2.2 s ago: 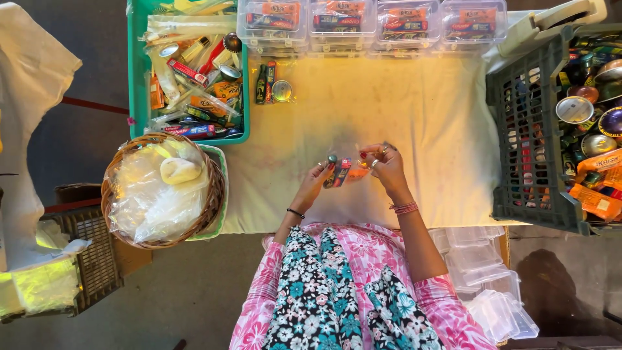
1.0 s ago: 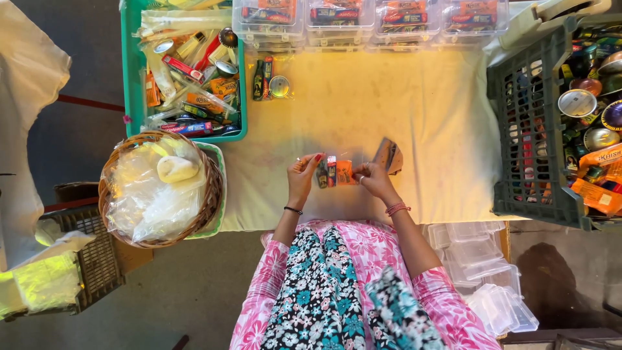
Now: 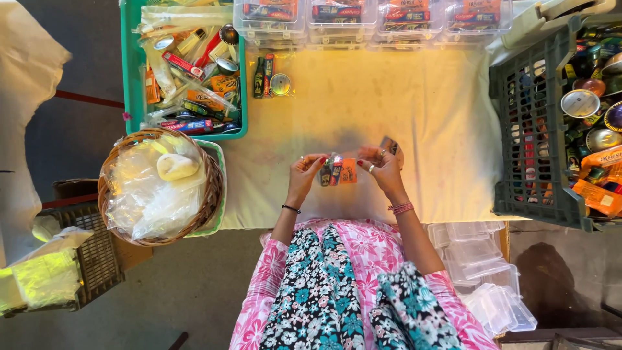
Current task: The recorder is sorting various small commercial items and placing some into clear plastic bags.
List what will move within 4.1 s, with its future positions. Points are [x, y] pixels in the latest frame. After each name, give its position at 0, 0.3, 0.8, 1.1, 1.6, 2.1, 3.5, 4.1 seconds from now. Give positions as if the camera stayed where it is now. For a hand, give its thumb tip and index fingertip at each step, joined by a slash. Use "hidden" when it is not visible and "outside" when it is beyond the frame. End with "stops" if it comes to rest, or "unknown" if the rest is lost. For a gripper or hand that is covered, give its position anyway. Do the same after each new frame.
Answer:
clear plastic bag of toiletries with orange packet: [338, 170] [336, 161] [334, 162] [337, 169] [337, 167] [325, 162] [339, 160] [343, 178]
left hand: [322, 160]/[326, 157] [314, 154]/[322, 152] [311, 155]/[314, 150] [314, 156]/[310, 156] [318, 160]/[321, 144] [299, 158]/[301, 155] [319, 158]/[322, 147] [320, 156]/[323, 158]

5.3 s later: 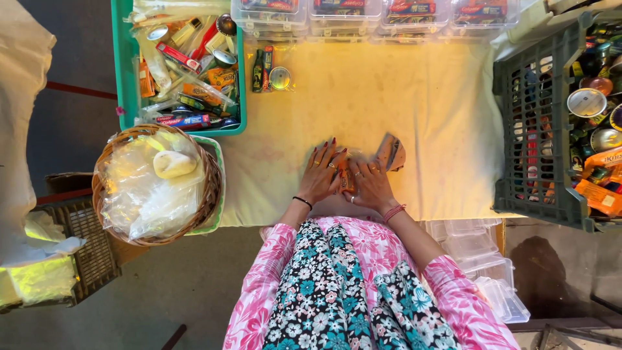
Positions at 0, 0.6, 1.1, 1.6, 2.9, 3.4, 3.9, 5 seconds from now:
clear plastic bag of toiletries with orange packet: [342, 175] [337, 168] [335, 168] [330, 137] [318, 79] [318, 74] stops
red and blue toothpaste box: [183, 122] [183, 122] [183, 122] [183, 122] [183, 122] [183, 122] [175, 125] [329, 154]
left hand: [338, 175]/[345, 150] [335, 171]/[339, 146] [330, 193]/[313, 157] [323, 160]/[310, 133] [317, 155]/[302, 132] [310, 148]/[303, 131] [212, 118]/[209, 115] [235, 122]/[219, 114]
right hand: [345, 194]/[353, 160] [341, 187]/[343, 165] [345, 197]/[347, 166] [332, 162]/[335, 127] [330, 104]/[334, 73] [360, 167]/[354, 147] [361, 176]/[355, 159] [362, 173]/[357, 157]

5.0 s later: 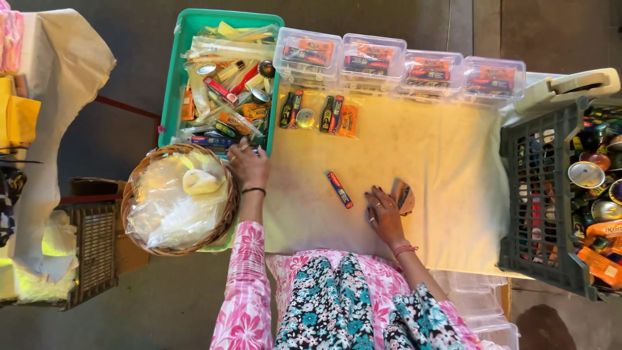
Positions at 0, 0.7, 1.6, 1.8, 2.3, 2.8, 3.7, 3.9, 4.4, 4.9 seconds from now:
small pinkish wiping cloth: [402, 196] [402, 196] [402, 196] [402, 196] [403, 195] [397, 191] [381, 189] [357, 200] [370, 200] [344, 202]
small dark green bottle: hidden hidden hidden [227, 133] [226, 128] [348, 165] [352, 194] [358, 202] [347, 192] [348, 183]
left hand: [258, 148]/[246, 139] [266, 149]/[253, 146] [263, 138]/[261, 131] [254, 148]/[248, 137] [253, 138]/[253, 139] [334, 161]/[333, 161] [355, 209]/[351, 209] [351, 212]/[353, 212] [344, 189]/[346, 186] [340, 179]/[358, 171]
right hand: [371, 210]/[367, 194] [371, 210]/[368, 194] [371, 208]/[367, 192] [371, 208]/[368, 191] [384, 203]/[397, 184] [388, 204]/[392, 188] [384, 201]/[386, 184] [364, 217]/[354, 202] [369, 206]/[367, 188] [349, 228]/[347, 200]

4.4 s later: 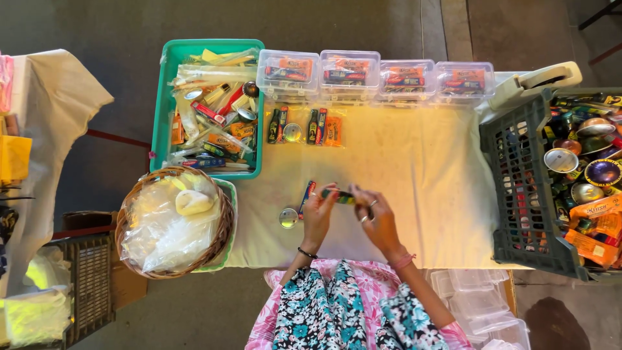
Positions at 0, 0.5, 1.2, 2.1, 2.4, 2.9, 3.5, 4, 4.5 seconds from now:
small pinkish wiping cloth: [361, 202] [335, 204] [358, 181] [346, 197] [363, 189] [357, 195] [335, 207] [347, 211] [351, 194]
small dark green bottle: [338, 196] [337, 187] [351, 205] [337, 194] [341, 199] [353, 216] [339, 203] [336, 208] [343, 210]
left hand: [335, 194]/[337, 192] [330, 184]/[347, 176] [342, 198]/[356, 188] [334, 194]/[350, 187] [336, 197]/[351, 204] [348, 205]/[355, 215] [324, 198]/[341, 211] [325, 200]/[341, 208] [335, 206]/[347, 216]
right hand: [360, 207]/[356, 189] [343, 228]/[337, 201] [356, 200]/[360, 174] [352, 214]/[347, 190] [369, 206]/[360, 190] [361, 193]/[352, 189] [342, 221]/[333, 205] [350, 220]/[341, 203] [353, 213]/[347, 192]

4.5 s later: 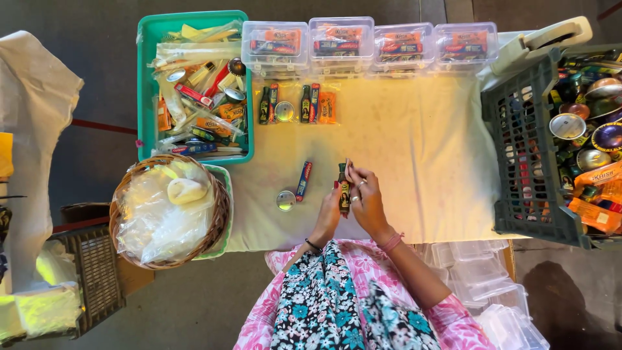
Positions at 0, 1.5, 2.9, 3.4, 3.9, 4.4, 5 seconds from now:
small pinkish wiping cloth: [350, 173] [349, 174] [339, 194] [332, 193] [334, 188] [335, 189] [354, 177]
small dark green bottle: [343, 190] [340, 190] [337, 184] [328, 189] [324, 186] [324, 183] [333, 176]
left hand: [334, 185]/[348, 194] [329, 188]/[342, 194] [330, 184]/[343, 184] [322, 181]/[334, 180] [317, 179]/[330, 171] [315, 175]/[332, 168] [333, 179]/[334, 170]
right hand: [353, 193]/[346, 171] [351, 188]/[342, 173] [340, 209]/[335, 204] [339, 208]/[331, 196] [345, 206]/[327, 182] [339, 202]/[332, 187] [352, 187]/[354, 178]

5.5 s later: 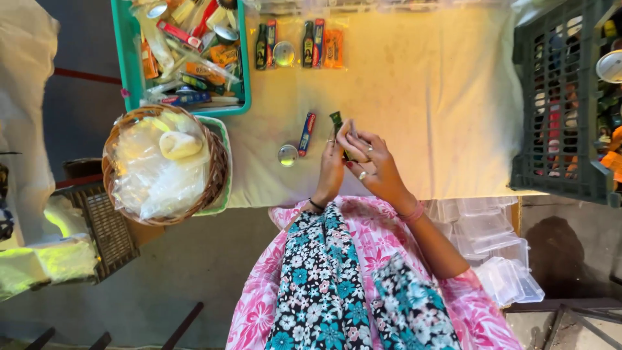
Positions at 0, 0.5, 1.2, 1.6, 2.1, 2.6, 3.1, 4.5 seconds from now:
small pinkish wiping cloth: [350, 139] [330, 143] [354, 115] [359, 122] [338, 130] [341, 136] [338, 150] [365, 158]
small dark green bottle: [341, 134] [342, 138] [346, 147] [346, 143] [342, 157] [337, 145] [334, 143] [357, 142]
left hand: [336, 137]/[336, 120] [329, 136]/[338, 127] [341, 142]/[348, 137] [350, 147]/[353, 139] [328, 137]/[346, 141] [335, 138]/[347, 133] [324, 136]/[343, 130] [360, 144]/[348, 131]
right hand: [357, 157]/[355, 132] [341, 163]/[331, 137] [369, 128]/[365, 123] [365, 130]/[365, 124] [346, 148]/[340, 135] [346, 154]/[342, 146] [340, 167]/[340, 154] [363, 155]/[358, 152]

